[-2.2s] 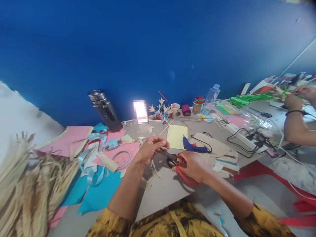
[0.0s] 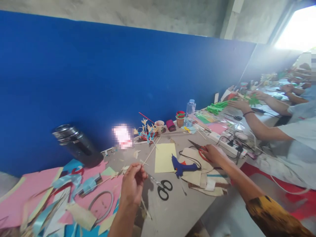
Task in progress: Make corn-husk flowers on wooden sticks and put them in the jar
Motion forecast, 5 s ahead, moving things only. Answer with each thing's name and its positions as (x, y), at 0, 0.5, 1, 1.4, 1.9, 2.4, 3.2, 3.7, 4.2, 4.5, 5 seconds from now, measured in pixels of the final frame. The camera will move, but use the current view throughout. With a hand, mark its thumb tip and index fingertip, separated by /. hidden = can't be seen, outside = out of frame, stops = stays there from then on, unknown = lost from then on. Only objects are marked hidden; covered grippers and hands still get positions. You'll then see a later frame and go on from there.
red-handled scissors: (200, 150) (200, 157) hidden hidden hidden hidden hidden hidden hidden hidden hidden
corn-husk flower sprig with blue stem: (146, 131) (146, 131) (145, 133) (142, 129) (136, 131) (133, 137) (133, 138) (133, 138) (134, 138) (133, 138) (141, 130)
left hand: (142, 167)/(140, 169) (140, 163)/(138, 166) (137, 163)/(136, 167) (137, 161)/(137, 164) (138, 161)/(138, 161) (136, 161)/(137, 162) (139, 162)/(139, 161) (142, 162)/(141, 162) (142, 164)/(142, 164) (142, 167)/(142, 165) (137, 165)/(134, 162)
right hand: (204, 152)/(206, 155) (159, 129)/(161, 131) (143, 130)/(145, 127) (144, 126)/(147, 128) (141, 130)/(144, 134) (136, 135)/(140, 140) (137, 137)/(139, 142) (138, 138)/(141, 142) (138, 139)/(141, 143) (138, 139)/(141, 143) (143, 129)/(146, 133)

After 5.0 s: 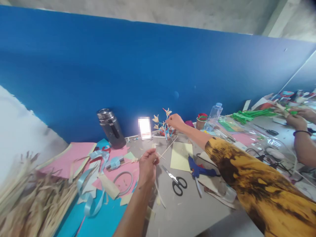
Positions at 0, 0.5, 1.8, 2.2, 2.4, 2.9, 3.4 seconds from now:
red-handled scissors: hidden hidden (240, 163) (216, 171) (195, 178) (189, 178) (190, 182)
corn-husk flower sprig with blue stem: (165, 123) hidden (168, 129) stops
thin wooden stick: (157, 155) (154, 154) (165, 157) (165, 157) (165, 157) (165, 159) (166, 163)
left hand: (159, 154)/(155, 151) (156, 153)/(152, 150) (168, 159)/(163, 151) (167, 160)/(160, 148) (167, 161)/(158, 147) (171, 164)/(160, 149) (173, 166)/(164, 155)

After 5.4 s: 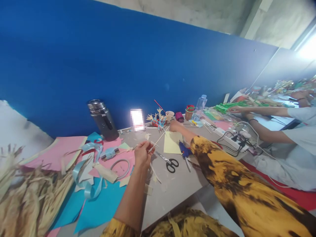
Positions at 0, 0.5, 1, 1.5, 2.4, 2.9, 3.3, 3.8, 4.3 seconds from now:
thin wooden stick: (147, 147) (148, 148) (152, 145) (151, 146) (153, 154) (152, 155) (153, 156) stops
left hand: (151, 141)/(147, 143) (151, 141)/(147, 143) (156, 141)/(151, 142) (154, 141)/(149, 141) (159, 159)/(155, 148) (155, 155)/(154, 153) (155, 156)/(155, 155) stops

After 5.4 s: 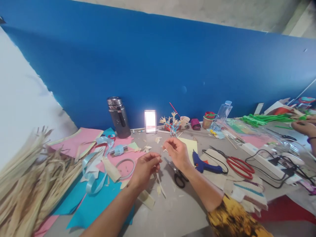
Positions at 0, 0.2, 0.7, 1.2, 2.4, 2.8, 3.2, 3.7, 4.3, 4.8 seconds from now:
thin wooden stick: (159, 161) (152, 155) (134, 147) hidden hidden hidden hidden hidden hidden hidden
short cut piece of wooden stick: (166, 149) (169, 149) (170, 149) (167, 151) (160, 148) (160, 151) (159, 148) (151, 157) stops
small corn-husk flower: hidden hidden hidden hidden (155, 143) (157, 146) (146, 143) (143, 142) (145, 142) (147, 142)
left hand: (161, 158)/(159, 158) (156, 154)/(154, 153) (137, 148)/(137, 150) (142, 175)/(139, 185) (155, 149)/(153, 151) (159, 153)/(157, 155) (151, 148)/(148, 151) (146, 147)/(145, 148) (149, 146)/(147, 150) (150, 148)/(148, 151)
right hand: (165, 143)/(165, 146) (171, 137)/(171, 141) (169, 141)/(169, 141) (168, 143)/(168, 143) (159, 148)/(160, 150) (158, 150)/(161, 152) (160, 148)/(157, 150) (153, 158)/(147, 165) stops

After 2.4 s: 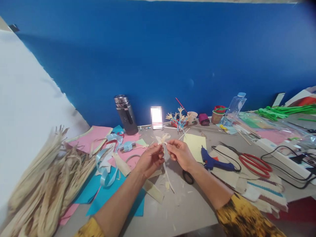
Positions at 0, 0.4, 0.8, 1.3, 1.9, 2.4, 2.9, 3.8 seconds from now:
short cut piece of wooden stick: (167, 145) (167, 147) (166, 145) (159, 153) (159, 154) stops
small corn-husk flower: (161, 140) (164, 143) (153, 139) (150, 138) (152, 139) (153, 139) stops
left hand: (162, 146)/(160, 148) (166, 150)/(164, 151) (158, 144)/(155, 147) (154, 143)/(153, 144) (156, 143)/(154, 146) (157, 145)/(155, 147) (159, 145)/(156, 150) (159, 145)/(158, 148)
right hand: (166, 145)/(167, 147) (165, 147)/(168, 149) (167, 144)/(164, 147) (161, 155)/(155, 162) (160, 156)/(155, 165) (161, 156)/(156, 164) (162, 156)/(157, 164) (161, 155)/(163, 159)

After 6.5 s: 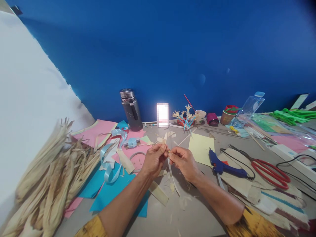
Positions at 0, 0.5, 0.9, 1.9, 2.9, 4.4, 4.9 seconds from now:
small corn-husk flower: (164, 140) (167, 136) (165, 138) (169, 144) (168, 146) (165, 136) (159, 136)
left hand: (167, 145)/(167, 149) (170, 147)/(169, 144) (171, 148)/(168, 149) (168, 151)/(169, 158) (168, 147)/(166, 153) (169, 146)/(169, 144) (163, 142)/(160, 146)
right hand: (168, 155)/(169, 160) (170, 149)/(171, 154) (168, 152)/(169, 154) (167, 154)/(167, 158) (169, 153)/(167, 156) (171, 148)/(168, 152) (165, 154)/(163, 159)

